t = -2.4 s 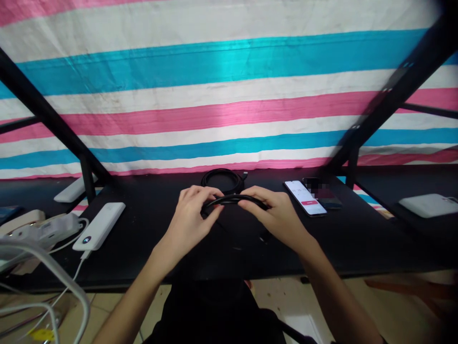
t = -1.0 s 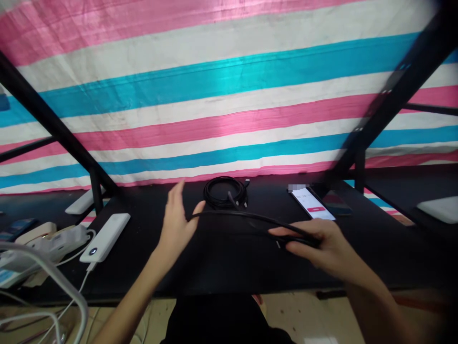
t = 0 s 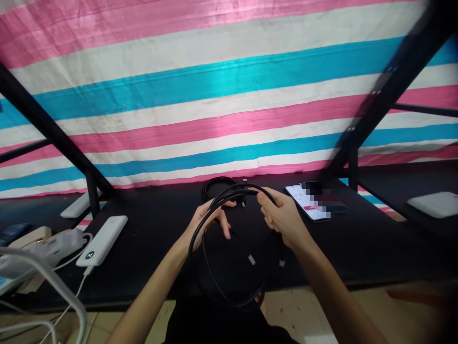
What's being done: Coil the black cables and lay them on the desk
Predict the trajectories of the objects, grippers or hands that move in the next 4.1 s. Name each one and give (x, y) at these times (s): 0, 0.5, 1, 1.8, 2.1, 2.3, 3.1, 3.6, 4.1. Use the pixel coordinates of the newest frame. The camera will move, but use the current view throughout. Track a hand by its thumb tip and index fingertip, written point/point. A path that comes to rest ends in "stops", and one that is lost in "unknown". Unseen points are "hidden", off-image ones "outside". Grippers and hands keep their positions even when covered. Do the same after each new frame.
black cable: (235, 239) (232, 225) (242, 228) (237, 232) (232, 243) (231, 238) (238, 250) (208, 261) (213, 254)
left hand: (222, 205)/(236, 206) (228, 218)/(240, 214) (212, 201)/(216, 205) (222, 218)/(223, 203) (215, 210)/(218, 219) (215, 225)/(215, 229) (142, 207)/(139, 224) (167, 235)/(161, 225) (190, 232)/(192, 234)
right hand: (254, 191)/(247, 192) (277, 180)/(280, 204) (274, 185)/(272, 205) (254, 203)/(246, 199) (244, 211)/(239, 206) (252, 215)/(244, 212) unknown

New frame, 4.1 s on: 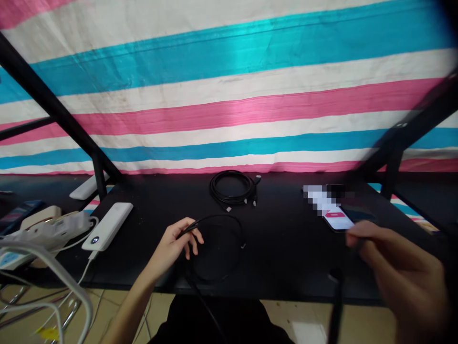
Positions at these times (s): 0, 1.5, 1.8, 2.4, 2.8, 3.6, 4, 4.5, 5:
black cable: (222, 263) (216, 248) (214, 260) (236, 268) (228, 259) (234, 252) (235, 255) (228, 251) (230, 265)
left hand: (196, 233)/(198, 235) (123, 228)/(111, 210) (119, 238)/(105, 225) (164, 271)/(177, 265) (217, 243)/(220, 245) (218, 224)/(214, 245) (240, 244)/(225, 255) (187, 228)/(180, 255) (216, 258)/(209, 278)
right hand: (343, 236)/(338, 234) (327, 275)/(319, 251) (311, 288)/(311, 259) (298, 224)/(287, 208) (241, 235)/(228, 236) (246, 241)/(244, 233) (238, 231)/(235, 232) (251, 245)/(249, 233) (261, 244)/(259, 257)

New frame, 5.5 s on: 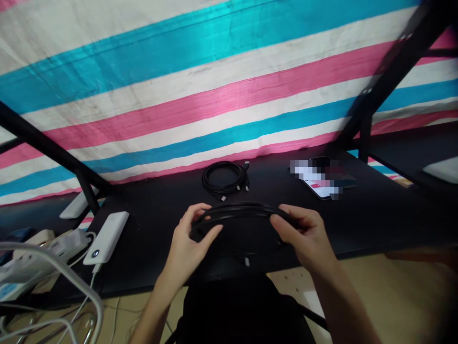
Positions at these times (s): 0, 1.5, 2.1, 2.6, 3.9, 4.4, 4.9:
black cable: (240, 229) (246, 253) (244, 256) (227, 182) stops
left hand: (218, 225)/(209, 209) (206, 226)/(210, 215) (212, 224)/(210, 216) (216, 192)/(211, 188) (195, 189)/(195, 193) stops
right hand: (265, 214)/(287, 235) (269, 220)/(257, 206) (258, 221)/(248, 214) (250, 166)/(246, 172) (256, 176)/(256, 176) (252, 178)/(252, 179) (251, 178)/(251, 178)

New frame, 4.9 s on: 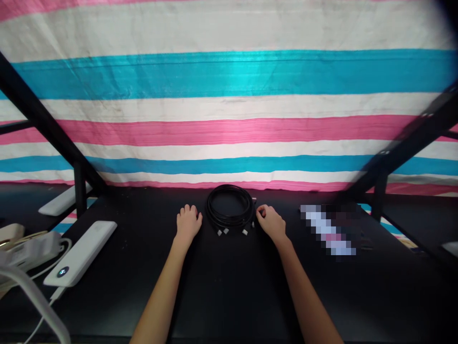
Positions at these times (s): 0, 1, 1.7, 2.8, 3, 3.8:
black cable: (230, 207) (230, 207) (230, 207) (229, 207) (230, 206) (187, 211)
bundle of coiled black cables: (230, 210) (230, 210) (230, 210) (231, 209) (232, 210) (188, 214)
left hand: (199, 213)/(196, 215) (199, 213)/(196, 215) (199, 213)/(196, 215) (230, 222)/(231, 211) (236, 230)/(236, 217) (189, 230)/(185, 225)

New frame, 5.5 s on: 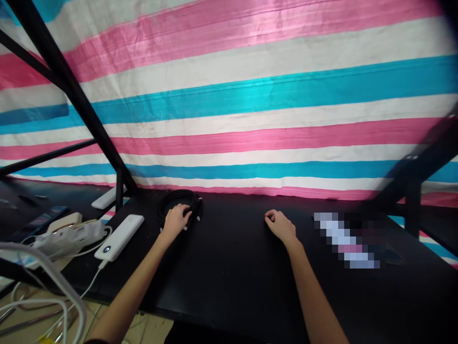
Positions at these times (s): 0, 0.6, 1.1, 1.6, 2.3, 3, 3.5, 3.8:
black cable: (179, 209) (179, 208) (174, 202) (162, 196) (166, 199) (131, 193) (178, 242) (219, 251)
left hand: (190, 211)/(190, 209) (198, 205)/(192, 202) (193, 195)/(190, 194) (173, 186)/(174, 186) (174, 185)/(176, 186) (143, 185)/(147, 184) (175, 250)/(185, 250) (218, 268)/(218, 252)
right hand: (268, 218)/(266, 217) (267, 218)/(266, 217) (268, 217)/(266, 217) (268, 217)/(266, 217) (268, 218)/(266, 217) (267, 217)/(266, 217) (235, 213)/(228, 222) (218, 261)/(204, 254)

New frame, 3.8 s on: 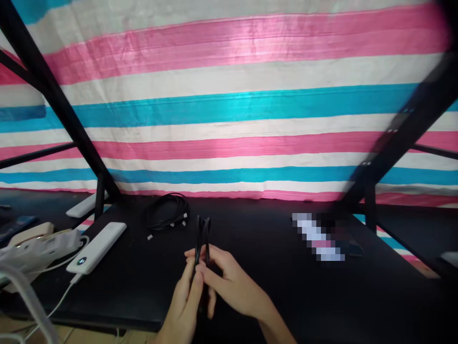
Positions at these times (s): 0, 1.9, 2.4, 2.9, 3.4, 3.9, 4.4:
black cable: (203, 253) (210, 259) (229, 260) (217, 256) (197, 249) (205, 261) (223, 259)
right hand: (197, 260)/(186, 255) (313, 279)/(312, 264) outside (312, 287)/(307, 258) (270, 259)/(272, 244) (268, 271)/(259, 253) (237, 267)/(231, 243)

